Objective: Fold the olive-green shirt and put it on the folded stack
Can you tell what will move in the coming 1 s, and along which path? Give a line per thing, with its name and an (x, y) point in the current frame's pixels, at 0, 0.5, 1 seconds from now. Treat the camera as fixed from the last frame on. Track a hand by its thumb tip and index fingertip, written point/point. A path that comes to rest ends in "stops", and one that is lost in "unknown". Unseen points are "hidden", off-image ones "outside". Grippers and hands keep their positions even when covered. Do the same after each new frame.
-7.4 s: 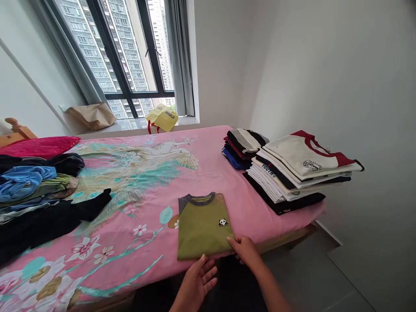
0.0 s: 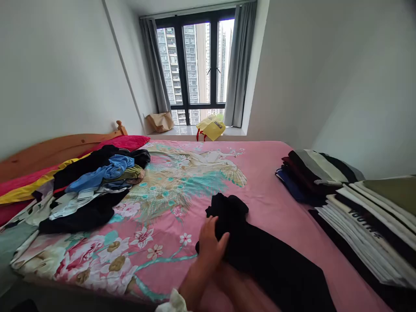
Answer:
black garment: (263, 251) (253, 267) outside
left hand: (230, 238)/(223, 221) (205, 272)/(206, 270) unknown

